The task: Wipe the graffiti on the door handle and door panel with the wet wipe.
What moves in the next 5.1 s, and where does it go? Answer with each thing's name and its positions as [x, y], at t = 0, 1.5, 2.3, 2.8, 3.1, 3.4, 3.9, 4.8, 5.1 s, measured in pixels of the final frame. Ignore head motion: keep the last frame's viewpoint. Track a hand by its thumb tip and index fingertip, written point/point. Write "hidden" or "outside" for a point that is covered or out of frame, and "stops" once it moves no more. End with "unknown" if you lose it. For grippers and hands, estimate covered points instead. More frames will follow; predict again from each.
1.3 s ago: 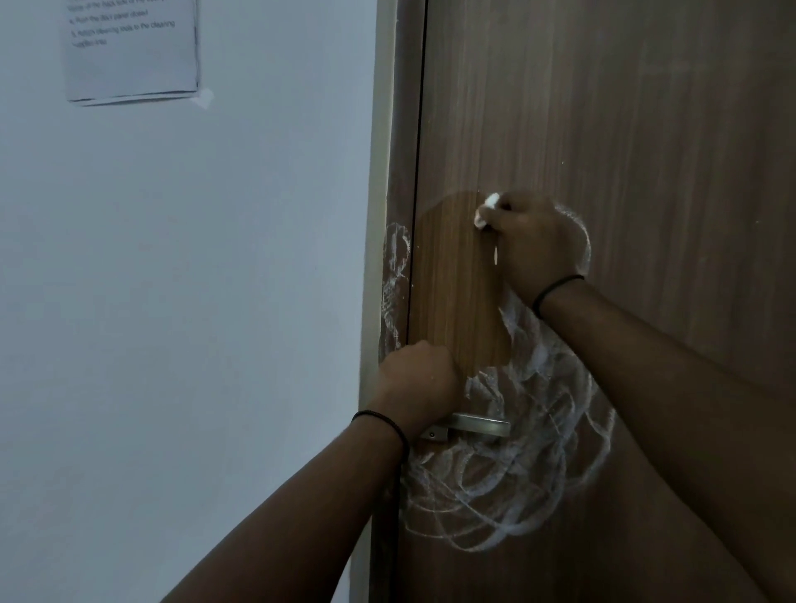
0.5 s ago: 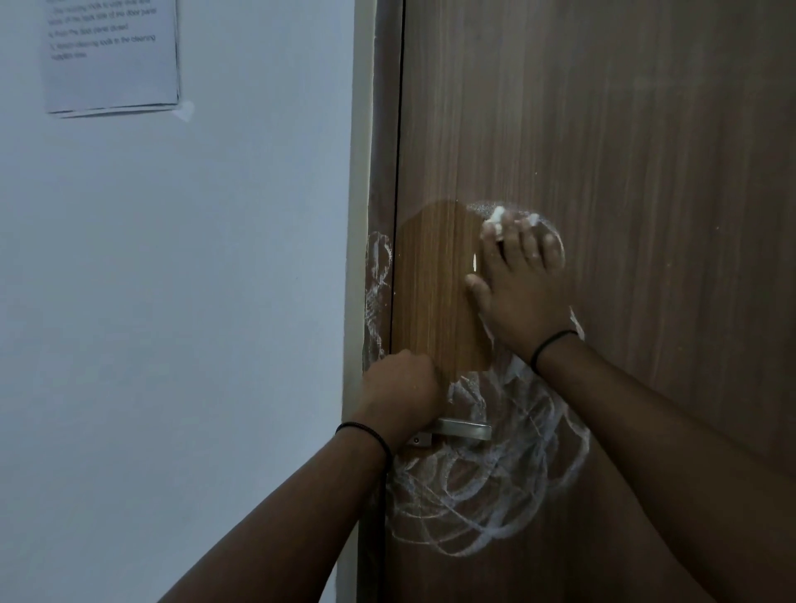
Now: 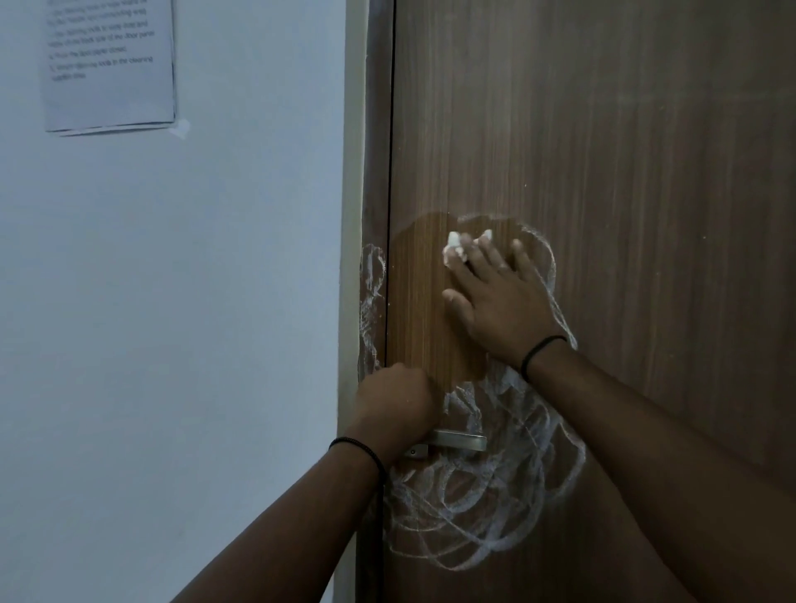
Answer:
crumpled white wet wipe: [465, 246] [486, 199] [534, 287] [521, 304] [484, 282] [503, 290] [553, 302] [537, 344] [496, 363]
left hand: [428, 386]/[418, 399] [427, 388]/[421, 406] [426, 388]/[423, 386] [450, 404]/[440, 364] [445, 403]/[437, 368] [427, 402]/[421, 367] [440, 402]/[420, 366] stops
right hand: [451, 289]/[459, 245] [454, 243]/[475, 199] [509, 334]/[527, 288] [515, 350]/[517, 306] [470, 332]/[477, 286] [497, 337]/[500, 295] [536, 347]/[547, 306] [517, 392]/[527, 348] [498, 407]/[493, 365]

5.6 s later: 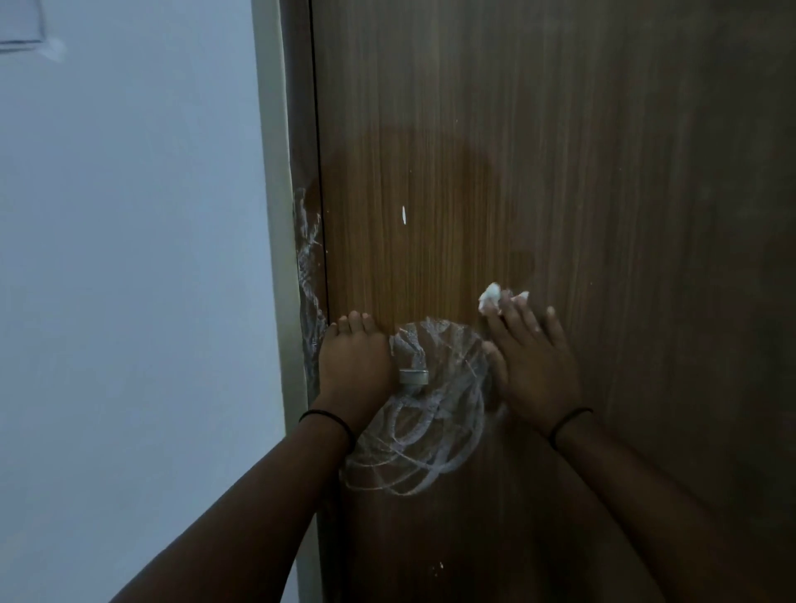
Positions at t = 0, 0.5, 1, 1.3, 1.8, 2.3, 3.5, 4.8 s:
crumpled white wet wipe: [500, 298] [518, 266] [517, 302] [496, 298] [489, 318] [479, 326] [431, 311] [470, 318]
left hand: [378, 351]/[358, 328] [384, 348]/[358, 321] [381, 344]/[360, 323] [383, 343]/[363, 324] [381, 349]/[359, 323] [382, 349]/[359, 321] [378, 347]/[361, 321] [485, 356]/[475, 311]
right hand: [491, 342]/[495, 303] [497, 312]/[508, 272] [494, 347]/[510, 305] [475, 341]/[490, 302] [469, 362]/[481, 321] [466, 375]/[473, 333] [436, 357]/[425, 315] [531, 300]/[541, 258]

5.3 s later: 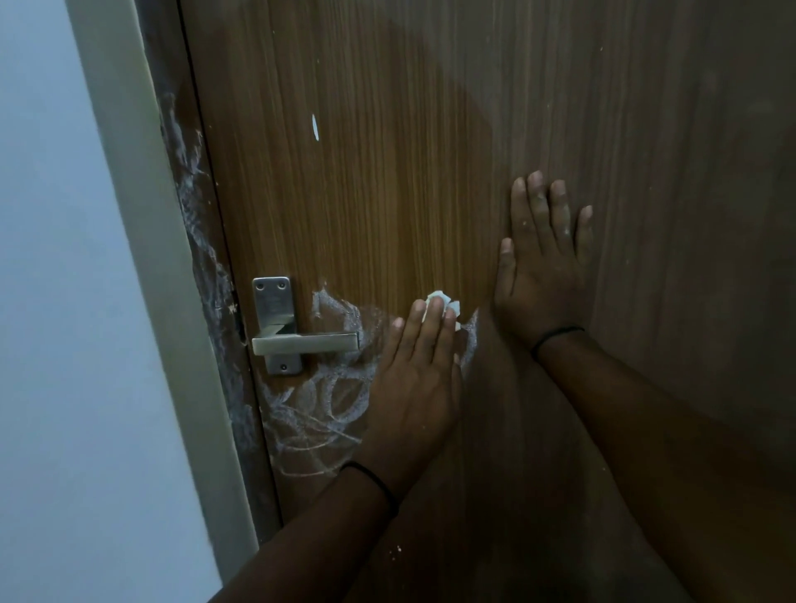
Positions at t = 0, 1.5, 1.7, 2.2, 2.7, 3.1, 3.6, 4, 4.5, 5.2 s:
crumpled white wet wipe: [442, 310] [412, 326] [386, 306] [340, 305] [320, 277] [329, 282] [403, 329] [434, 341] [467, 372] [417, 384]
left hand: [451, 356]/[442, 311] [427, 372]/[410, 325] [403, 348]/[378, 304] [372, 349]/[342, 307] [353, 316]/[316, 278] [370, 319]/[328, 285] [418, 375]/[397, 329] [441, 389]/[431, 343] [464, 419]/[460, 370] [419, 431]/[411, 383]
right hand: [513, 238]/[531, 185] [502, 251]/[528, 201] stops

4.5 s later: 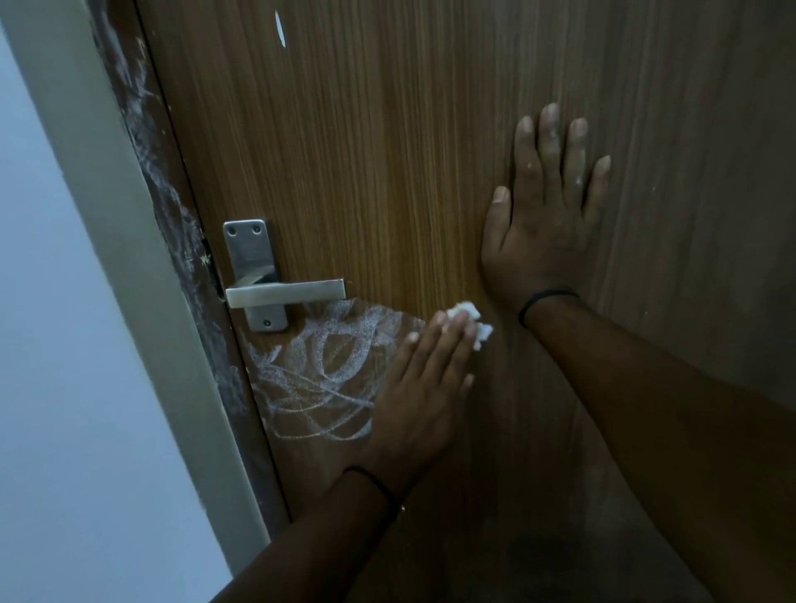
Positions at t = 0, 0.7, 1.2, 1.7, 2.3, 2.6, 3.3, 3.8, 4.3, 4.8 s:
crumpled white wet wipe: [468, 323] [414, 339] [411, 327] [401, 294] [374, 283] [344, 284] [459, 241] [497, 176] [489, 156] [458, 301]
left hand: [465, 374]/[460, 322] [417, 388]/[407, 338] [425, 379]/[408, 329] [413, 342]/[393, 295] [385, 334]/[364, 285] [364, 336]/[342, 291] [460, 296]/[452, 242] [496, 235]/[487, 176] [492, 217]/[483, 157] [465, 356]/[456, 303]
right hand: [509, 188]/[540, 123] [508, 188]/[539, 123] [509, 187]/[541, 121] [507, 187]/[539, 121] [502, 197]/[538, 135] [497, 201]/[539, 139] [539, 217]/[551, 155] [553, 218]/[573, 156] [547, 222]/[567, 158] [549, 222]/[567, 158]

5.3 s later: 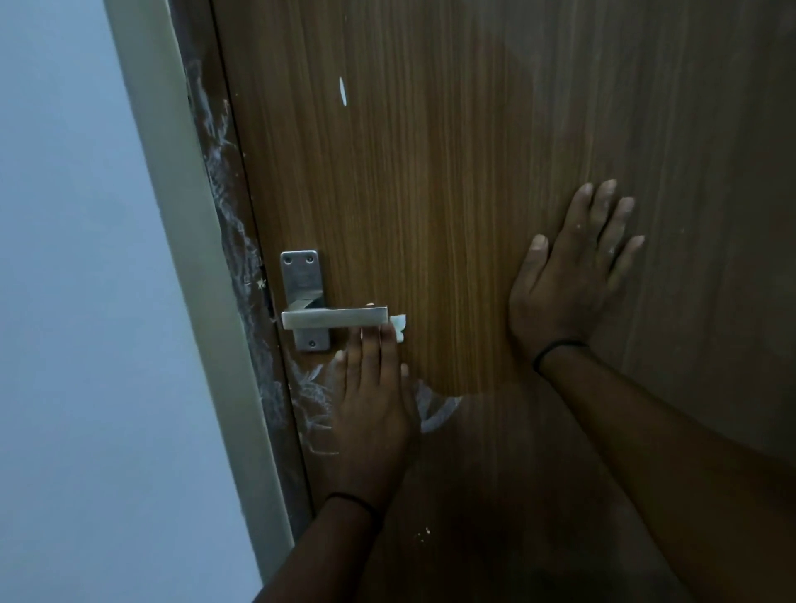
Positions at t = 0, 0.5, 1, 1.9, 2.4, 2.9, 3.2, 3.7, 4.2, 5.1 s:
crumpled white wet wipe: [386, 324] [372, 334] [454, 399] [400, 376] [388, 371] [376, 367] [369, 364] [353, 352] [361, 372] [400, 403]
left hand: [398, 371]/[378, 325] [393, 377]/[369, 335] [453, 455]/[450, 402] [430, 422]/[400, 378] unknown

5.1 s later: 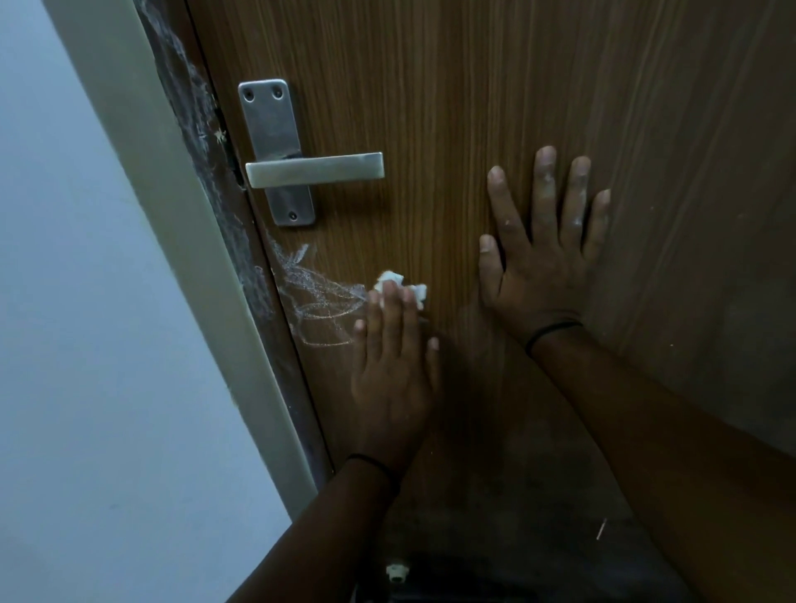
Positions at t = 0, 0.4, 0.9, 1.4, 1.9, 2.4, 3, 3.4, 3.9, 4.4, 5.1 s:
crumpled white wet wipe: [399, 291] [446, 332] [411, 325] [392, 332] [374, 335] [344, 335] [367, 303] [377, 268] [345, 287] [305, 322] [279, 236]
left hand: [429, 338]/[401, 288] [457, 379]/[445, 330] [429, 371]/[407, 323] [422, 369]/[391, 328] [408, 372]/[375, 332] [389, 370]/[353, 333] [400, 348]/[365, 302] [404, 315]/[375, 269] [373, 333]/[341, 288] [340, 361]/[303, 320] [335, 282]/[281, 238]
right hand: [490, 230]/[510, 168] [492, 232]/[510, 172] [487, 242]/[508, 182] [478, 248]/[507, 190] [458, 249]/[499, 195] [460, 253]/[501, 199] [458, 256]/[497, 203] [445, 214]/[476, 147] [430, 172]/[455, 96] stops

